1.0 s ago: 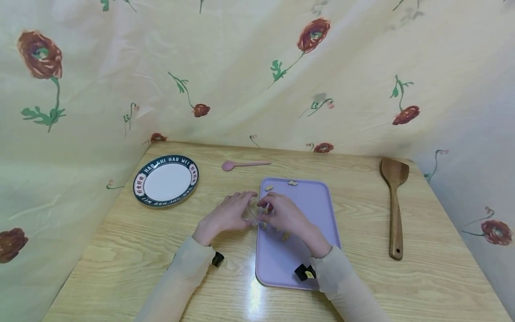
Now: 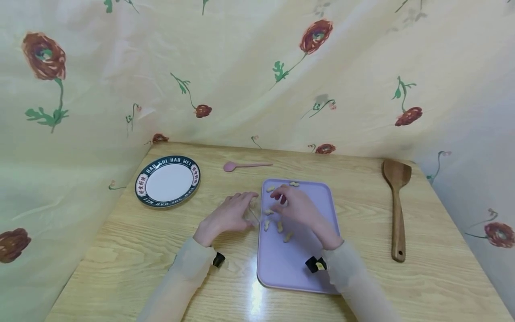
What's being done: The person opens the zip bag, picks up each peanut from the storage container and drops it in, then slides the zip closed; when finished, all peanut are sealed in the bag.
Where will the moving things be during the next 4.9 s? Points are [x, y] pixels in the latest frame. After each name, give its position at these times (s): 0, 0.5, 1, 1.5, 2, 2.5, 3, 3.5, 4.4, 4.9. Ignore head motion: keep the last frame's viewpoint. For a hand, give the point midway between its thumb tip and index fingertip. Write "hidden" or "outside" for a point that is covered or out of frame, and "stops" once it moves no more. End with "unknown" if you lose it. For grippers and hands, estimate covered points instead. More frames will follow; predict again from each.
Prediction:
peanut in shell: [295, 183] [295, 183] [293, 184] [293, 184] [295, 184] [283, 195] [266, 212] hidden hidden hidden
right hand: [280, 203] [301, 183] [302, 186] [301, 186] [303, 186] [289, 196] [274, 213] [271, 219] [272, 215] [285, 215]

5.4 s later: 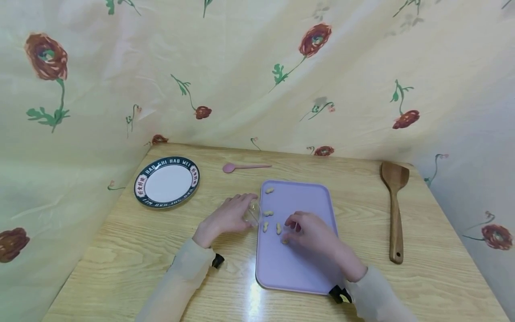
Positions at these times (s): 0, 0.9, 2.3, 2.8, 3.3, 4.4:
peanut in shell: [286, 239] [287, 238] [265, 211] [260, 212] hidden hidden
right hand: [293, 233] [293, 240] [272, 213] [267, 216] [267, 216] [280, 188]

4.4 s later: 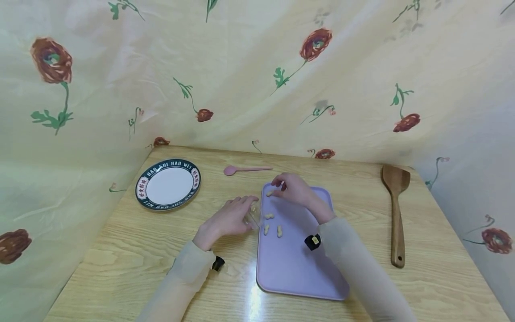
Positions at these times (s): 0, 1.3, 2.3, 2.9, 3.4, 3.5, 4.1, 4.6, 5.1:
peanut in shell: [270, 193] [273, 195] [259, 214] hidden hidden hidden hidden hidden hidden
right hand: [281, 190] [281, 195] [268, 220] [268, 221] [269, 218] [270, 218] [287, 217] [286, 232] [285, 233]

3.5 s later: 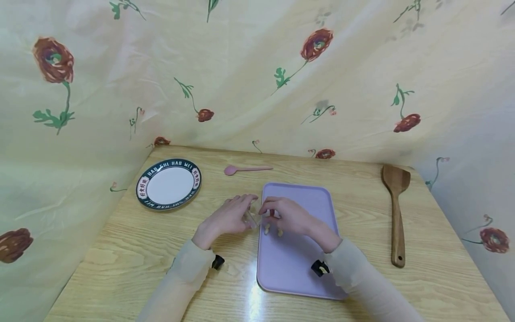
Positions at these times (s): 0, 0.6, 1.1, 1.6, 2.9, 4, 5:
peanut in shell: [280, 232] [280, 232] [280, 232] [279, 230] [261, 208] hidden hidden
right hand: [271, 218] [287, 217] [286, 231] [285, 233] [268, 210] [267, 212] [277, 213]

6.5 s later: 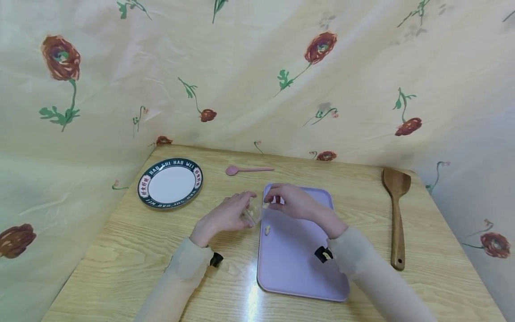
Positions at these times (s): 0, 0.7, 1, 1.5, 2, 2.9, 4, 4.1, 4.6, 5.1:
peanut in shell: [266, 205] [257, 211] hidden hidden hidden hidden hidden hidden hidden hidden
peanut in shell: [268, 230] [268, 230] [268, 230] [268, 230] [268, 230] [268, 229] [260, 208] [259, 208] hidden hidden
right hand: [275, 207] [269, 212] [270, 211] [273, 208] [276, 222] [274, 232] [267, 210] stops

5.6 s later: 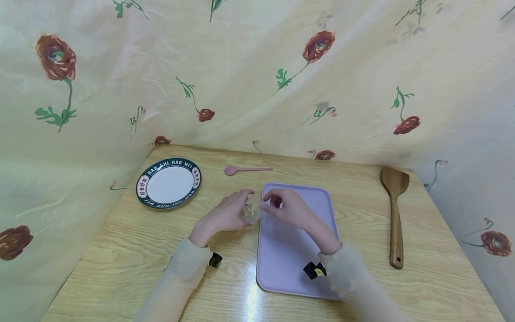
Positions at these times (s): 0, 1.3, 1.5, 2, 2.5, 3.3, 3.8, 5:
clear zip bag: [249, 211] [250, 210] [250, 210] [244, 219] [243, 222] [243, 221] [243, 221] [248, 218]
left hand: [261, 208] [264, 206] [264, 205] [261, 206] [257, 202] [259, 202] [258, 200] [265, 195]
right hand: [270, 206] [263, 216] [266, 214] [269, 209] [268, 200] [265, 200] [265, 200] [269, 198]

